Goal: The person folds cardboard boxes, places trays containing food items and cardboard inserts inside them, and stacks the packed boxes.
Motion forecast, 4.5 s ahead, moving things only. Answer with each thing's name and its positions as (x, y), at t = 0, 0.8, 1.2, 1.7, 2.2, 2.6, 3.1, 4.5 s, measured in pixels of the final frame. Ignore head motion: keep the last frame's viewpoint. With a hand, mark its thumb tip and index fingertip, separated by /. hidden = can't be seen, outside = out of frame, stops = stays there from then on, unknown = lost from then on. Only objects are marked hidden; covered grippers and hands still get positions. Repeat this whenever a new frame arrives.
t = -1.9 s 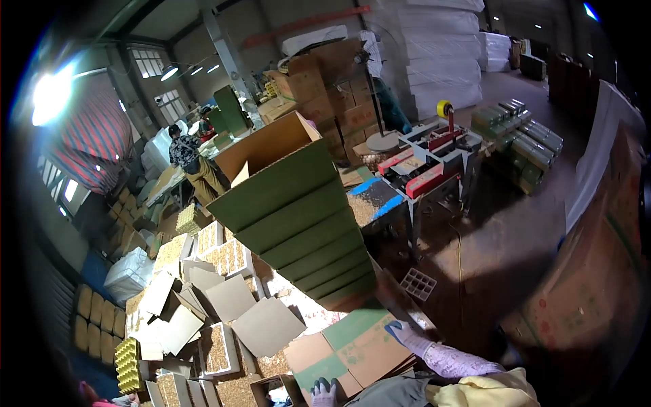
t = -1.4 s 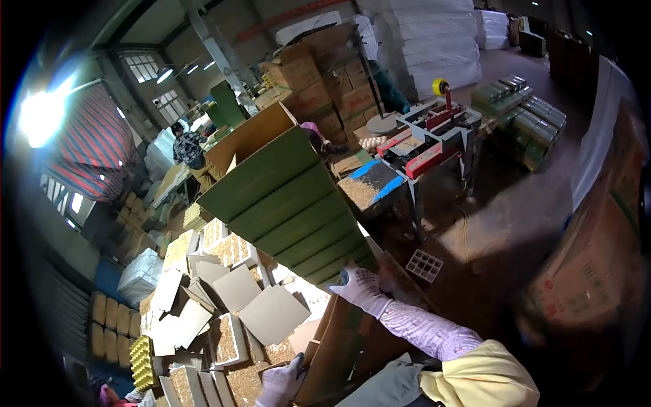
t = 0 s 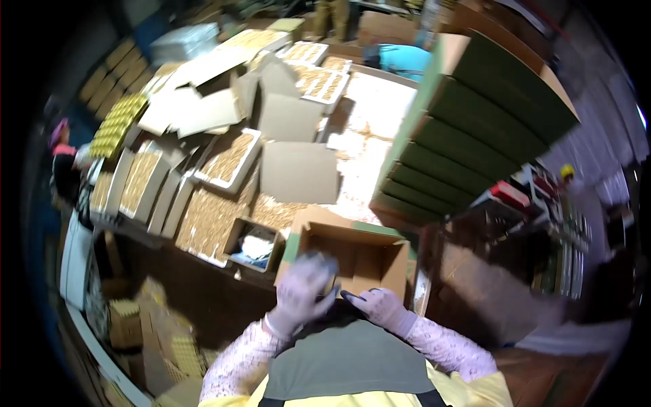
green and brown cardboard box: (351, 263) (360, 268) (350, 260) (349, 280) (349, 257) (349, 257) (349, 257) (324, 211)
white foam tray of food in husks: (228, 160) (228, 151) (266, 171) (350, 248) (346, 259) (346, 259) (346, 259) hidden
cardboard insert sheet: (299, 172) (299, 172) (299, 172) (299, 172) (299, 172) (284, 173) (298, 151) hidden
left hand: (333, 292)/(332, 271) (216, 161)/(204, 172) (224, 189)/(238, 179) (317, 248)/(313, 226) (305, 257)/(305, 254) (254, 242)/(254, 240) (257, 243)/(253, 243) (282, 220)/(281, 203)
right hand: (361, 304)/(347, 290) (398, 270)/(407, 259) (399, 258)/(399, 252) (402, 251)/(395, 244) (336, 176)/(341, 151) (323, 172)/(322, 148) (350, 179)/(349, 163) (405, 225)/(401, 218)

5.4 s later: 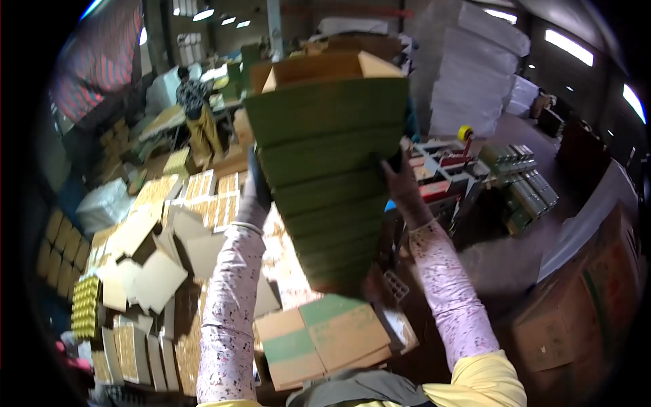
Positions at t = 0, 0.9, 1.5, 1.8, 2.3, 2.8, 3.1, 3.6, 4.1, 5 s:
green and brown cardboard box: (323, 341) (333, 338) (329, 325) (332, 323) (325, 337) (326, 331) (321, 333) (324, 360) (306, 337) (296, 343)
white foam tray of food in husks: (189, 361) (189, 361) (189, 361) (189, 361) (189, 361) (189, 361) (198, 363) (270, 322) (296, 334) (296, 345)
cardboard insert sheet: hidden hidden hidden hidden hidden (220, 295) (220, 295) (220, 295) (220, 295) (208, 283)
left hand: (255, 157)/(277, 150) (291, 366)/(279, 364) (298, 327)/(308, 306) (343, 352)/(325, 323) (289, 361)/(271, 344) (211, 387)/(213, 400) (197, 385)/(191, 386) (223, 348)/(234, 340) (276, 354)/(258, 346) (242, 361)/(243, 362)
right hand: (381, 167)/(393, 145) (336, 289)/(347, 293) (369, 332)/(350, 333) (350, 314)/(350, 305) (346, 367)/(342, 357) (336, 319)/(338, 302) (335, 317)/(337, 302) (324, 302)/(321, 296) (328, 303)/(327, 299) (228, 287)/(213, 274)

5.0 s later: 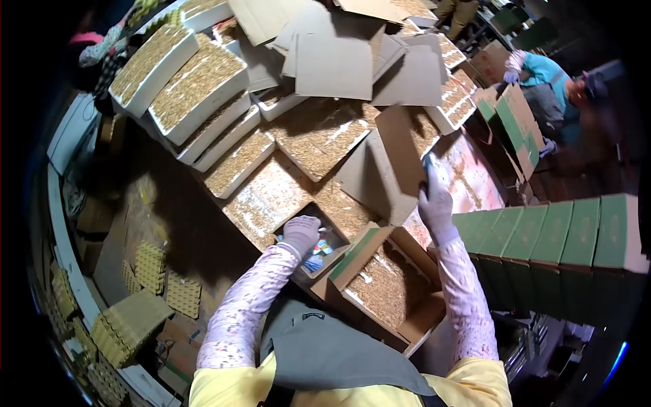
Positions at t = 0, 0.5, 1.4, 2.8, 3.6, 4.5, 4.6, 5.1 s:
green and brown cardboard box: (387, 287) (394, 288) (429, 201) hidden hidden hidden hidden (636, 248)
green and brown cardboard box: (353, 261) (353, 261) (353, 261) (353, 261) (353, 261) (392, 296) (384, 297) (412, 303)
cardboard insert sheet: (402, 150) (405, 296) hidden hidden hidden hidden hidden hidden
tall stack of green boxes: (534, 259) (534, 259) (534, 259) (540, 219) (556, 213) (535, 252) stops
left hand: (316, 232)/(313, 230) (371, 253)/(373, 225) (414, 252)/(413, 215) (478, 272)/(498, 252) (503, 267)/(508, 243) (356, 323)/(381, 291) (337, 322)/(365, 297) (344, 309)/(355, 300)
right hand: (422, 188)/(429, 160) (407, 347)/(411, 330) (540, 318)/(537, 310) (498, 292)/(492, 277) (501, 285)/(496, 272) (400, 327)/(409, 326) (394, 325)/(395, 324) (450, 328)/(437, 325)

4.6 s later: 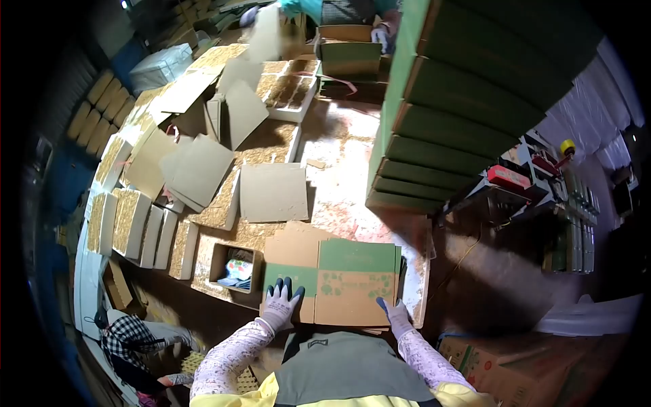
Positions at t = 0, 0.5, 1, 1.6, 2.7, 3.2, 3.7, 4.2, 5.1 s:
green and brown cardboard box: (331, 282) (272, 268) (268, 293) (280, 275) (263, 256) (262, 266) (268, 278) (254, 257) (254, 257)
white foam tray of food in husks: (221, 206) (221, 206) (221, 206) (221, 206) (208, 200) (209, 209) (262, 249) (241, 253) hidden
cardboard insert sheet: (274, 192) (274, 192) (274, 192) (274, 192) (274, 192) (274, 192) (274, 192) (292, 197) (268, 258)
left hand: (294, 323)/(300, 290) (229, 298)/(231, 287) (278, 292)/(269, 279) (297, 308)/(301, 275) (197, 206)/(194, 217) (176, 227)/(190, 214) (231, 253)/(229, 233) (210, 250)/(206, 242) (207, 249)/(200, 237)
right hand: (379, 301)/(387, 300) (394, 272)/(376, 277) (291, 288)/(300, 271) (344, 272)/(351, 259) (332, 275)/(340, 265) (329, 248)/(329, 240) (329, 243)/(323, 237) (310, 199)/(311, 188) (260, 281)/(251, 261)

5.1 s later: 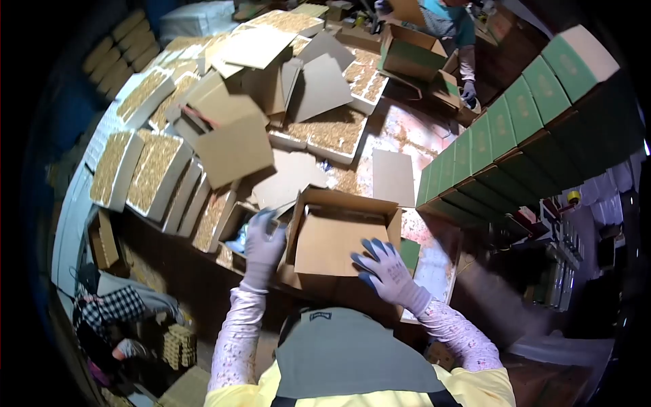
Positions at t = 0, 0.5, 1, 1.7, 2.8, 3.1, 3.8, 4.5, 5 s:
green and brown cardboard box: (343, 247) (347, 243) (347, 245) (447, 286) stops
green and brown cardboard box: (409, 254) (409, 254) (409, 254) (363, 274) (383, 279) (378, 267) (344, 258) stops
white foam tray of food in husks: (158, 173) (158, 173) (158, 173) (158, 173) (158, 173) (158, 173) (158, 173) (159, 186) (168, 201)
left hand: (282, 227)/(273, 211) (293, 218)/(309, 225) (326, 236)/(323, 222) (312, 296)/(325, 274) (369, 243)/(396, 219) (367, 313)/(383, 277) (275, 225)/(244, 196) (130, 205)/(135, 201) (145, 229)/(151, 219)
right hand: (359, 270)/(351, 249) (356, 265)/(354, 260) (367, 246)/(385, 244) (467, 298)/(466, 293) (390, 326)/(395, 288) (420, 261)/(417, 252) (389, 267)/(407, 243) stops

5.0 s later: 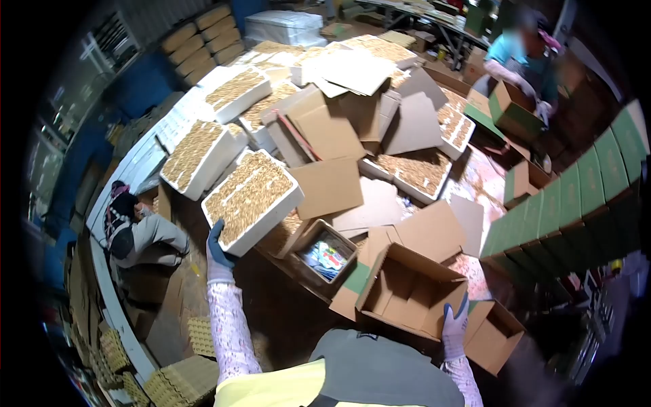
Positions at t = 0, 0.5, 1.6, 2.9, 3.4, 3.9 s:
green and brown cardboard box: (412, 292) (397, 332) (408, 296) (406, 293) (503, 336) (494, 339)
white foam tray of food in husks: (251, 200) (423, 285) (406, 296) hidden hidden hidden
cardboard insert sheet: (429, 230) (429, 230) (439, 235) (410, 295) (502, 347) (497, 349)
left hand: (223, 222)/(230, 213) (386, 282)/(391, 265) (333, 252)/(330, 248) (386, 279)/(380, 265) (497, 316)/(482, 295) (482, 329)/(468, 312)
right hand: (448, 307)/(466, 292) (464, 298)/(456, 288) (451, 216)/(445, 206) (427, 298)/(440, 296) (502, 369)/(496, 368) (505, 364)/(499, 360)

